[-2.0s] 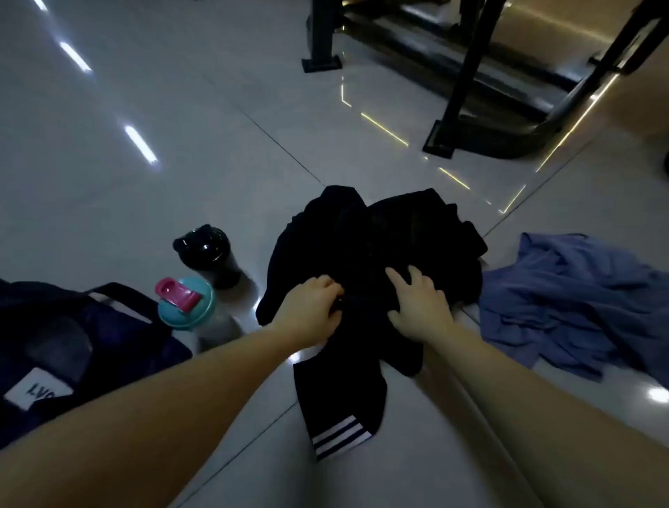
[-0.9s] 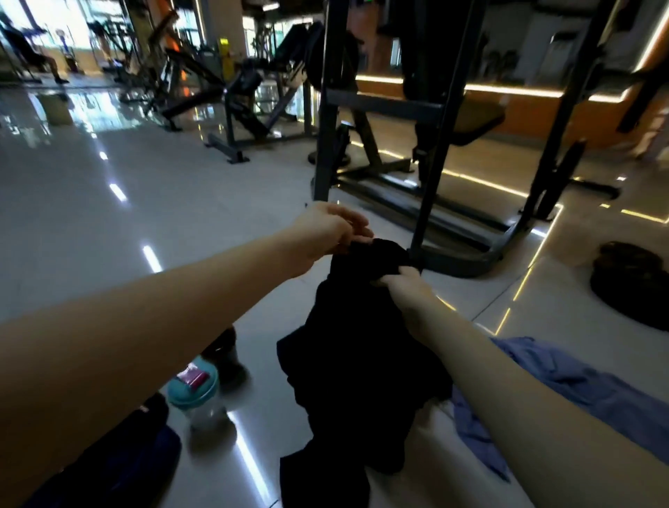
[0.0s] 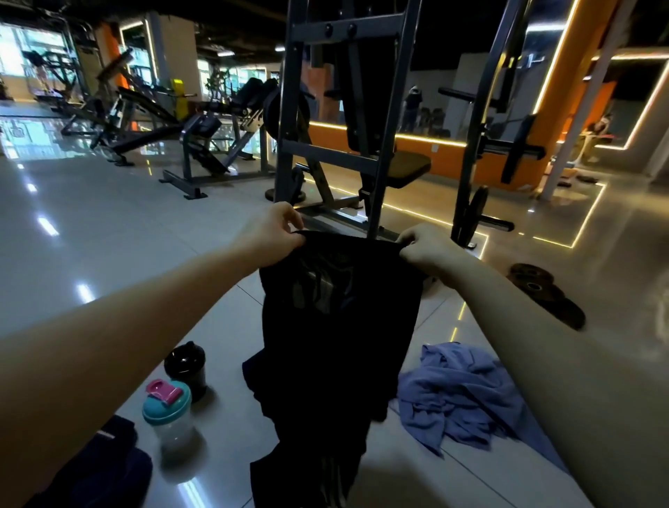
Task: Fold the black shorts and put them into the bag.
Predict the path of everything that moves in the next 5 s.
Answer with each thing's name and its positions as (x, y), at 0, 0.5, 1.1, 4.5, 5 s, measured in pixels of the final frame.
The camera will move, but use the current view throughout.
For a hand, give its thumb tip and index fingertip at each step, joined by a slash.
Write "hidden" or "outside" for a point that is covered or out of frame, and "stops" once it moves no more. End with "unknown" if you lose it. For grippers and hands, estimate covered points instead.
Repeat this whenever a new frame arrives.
black shorts with white stripes: (337, 330) (398, 324) (326, 338) hidden (321, 327)
left hand: (303, 238)/(302, 229) (361, 282)/(362, 267) (274, 245)/(284, 240) unknown
right hand: (399, 255)/(392, 256) (357, 225)/(359, 230) (401, 287)/(395, 280) unknown

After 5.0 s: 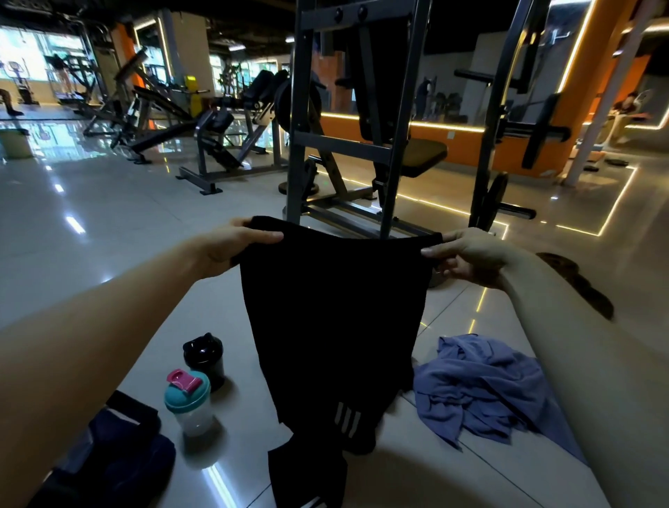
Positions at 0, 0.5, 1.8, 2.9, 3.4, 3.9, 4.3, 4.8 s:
black shorts with white stripes: (334, 319) (333, 300) outside outside outside outside outside outside
left hand: (281, 238)/(284, 234) (264, 227)/(272, 227) outside (254, 477)/(263, 471) outside/(295, 503) outside outside outside
right hand: (425, 256)/(418, 250) (416, 239)/(409, 229) outside (390, 471)/(381, 461) outside outside outside outside

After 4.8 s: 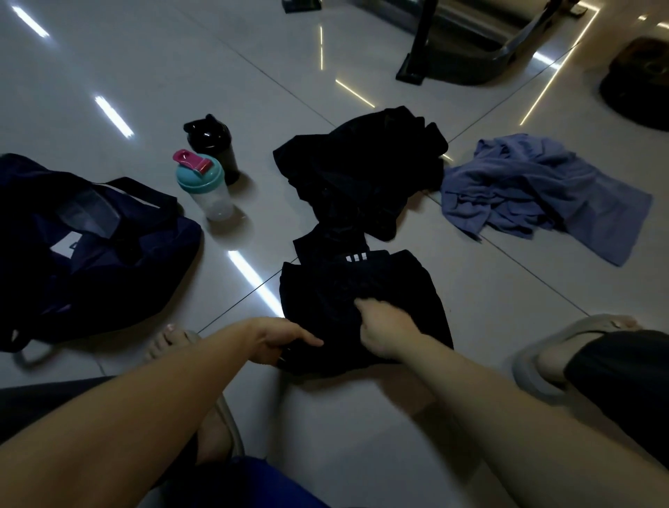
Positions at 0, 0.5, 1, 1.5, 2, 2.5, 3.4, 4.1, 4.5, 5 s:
black shorts with white stripes: (355, 312) (362, 306) (388, 302) (410, 303) (405, 306) (402, 307) (394, 295) (384, 303) (395, 307) (401, 304)
left hand: (321, 345)/(318, 342) (311, 294)/(308, 297) (329, 273)/(327, 274) (413, 269)/(408, 266) (407, 336)/(392, 282) (404, 362)/(397, 306) (368, 316)/(375, 314) (355, 278)/(357, 283) (395, 303)/(389, 278) (390, 301)/(382, 270)
right hand: (363, 326)/(359, 307) (320, 349)/(324, 319) (346, 315)/(343, 306) (439, 336)/(427, 315) (444, 337)/(438, 323) (419, 331)/(440, 327) (397, 304)/(406, 278) (408, 282)/(415, 298) (411, 283)/(418, 299) (387, 301)/(384, 279)

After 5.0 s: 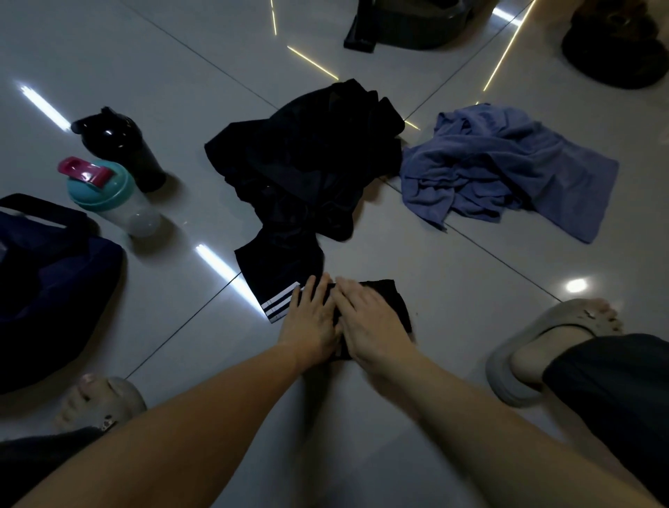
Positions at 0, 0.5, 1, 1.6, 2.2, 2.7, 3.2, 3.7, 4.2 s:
black shorts with white stripes: (361, 316) (339, 321) (346, 330) (331, 320) (211, 252) (56, 244) (92, 300) (119, 273) outside
navy duffel bag: (50, 291) (50, 291) (50, 291) (50, 291) (50, 291) (50, 291) (59, 301) (140, 339) (163, 344)
left hand: (349, 314)/(339, 278) (328, 328)/(302, 289) (337, 310)/(325, 315) (322, 289)/(329, 287) (171, 202)/(206, 208) outside (37, 351)/(32, 358) outside outside
right hand: (344, 317)/(340, 290) (355, 328)/(365, 288) (360, 321)/(376, 321) (334, 323)/(333, 305) (218, 229)/(220, 227) (45, 231)/(50, 217) (93, 292)/(74, 275) (113, 263)/(117, 262) outside

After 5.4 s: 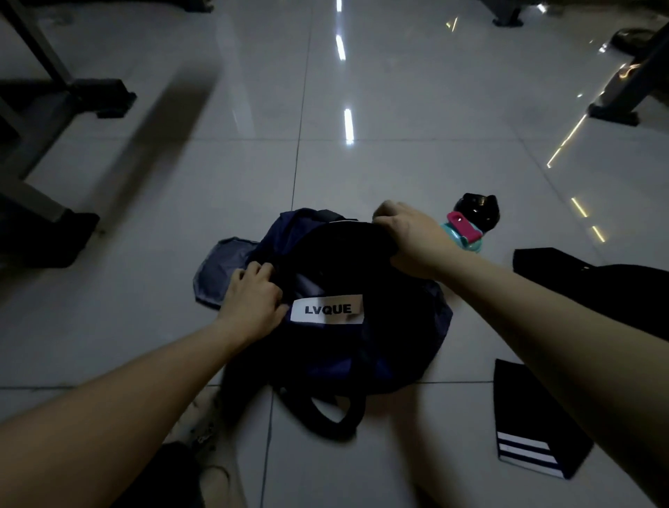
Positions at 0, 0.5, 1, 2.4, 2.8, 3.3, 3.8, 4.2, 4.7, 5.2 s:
black shorts with white stripes: (371, 267) (317, 309) (334, 372) (424, 335) (404, 347) (404, 347) (382, 344) (344, 350) (312, 328) (316, 325)
navy duffel bag: (334, 314) (348, 347) (358, 361) (356, 346) (346, 364) (353, 362) (356, 355) (362, 357) stops
left hand: (288, 303)/(274, 301) (294, 358)/(282, 300) (300, 377)/(283, 324) (312, 282)/(312, 279) (345, 302)/(326, 316) (328, 327)/(315, 321) (295, 276)/(309, 253) (304, 280)/(308, 275) (312, 270)/(304, 277) (315, 271)/(299, 288)
right hand: (387, 244)/(374, 230) (332, 312)/(323, 263) (359, 358)/(369, 342) (443, 301)/(445, 274) (424, 327)/(425, 305) (423, 336)/(423, 313) (402, 322)/(398, 296) (362, 331)/(358, 312) (325, 306)/(324, 291) (320, 339)/(341, 325)

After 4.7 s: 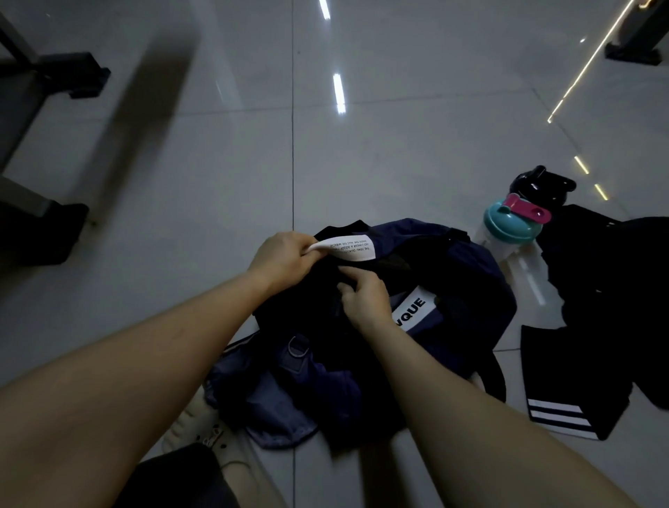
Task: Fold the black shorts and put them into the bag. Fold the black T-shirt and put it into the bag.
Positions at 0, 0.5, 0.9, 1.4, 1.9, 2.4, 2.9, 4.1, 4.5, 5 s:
black shorts with white stripes: (329, 309) (334, 306) (331, 297) (342, 309) (344, 305) (356, 322) (340, 303) (327, 264) stops
navy duffel bag: (376, 330) (377, 331) (374, 327) (375, 328) (379, 326) (383, 337) (383, 332) (374, 331) (355, 278) (359, 288)
left hand: (324, 248)/(316, 255) (327, 248)/(313, 267) (325, 247)/(313, 255) (345, 328)/(343, 265) (343, 310)/(339, 260) (349, 343)/(365, 317) (350, 335)/(358, 304) (337, 381)/(339, 376) (301, 317)/(313, 284) (368, 342)/(355, 331)
right hand: (341, 285)/(339, 268) (339, 320)/(359, 303) (341, 315)/(356, 294) (367, 361)/(363, 307) (385, 383)/(378, 334) (394, 417)/(394, 373) (396, 402)/(400, 378) (410, 380)/(401, 369) (376, 323)/(375, 302) (390, 364)/(392, 352)

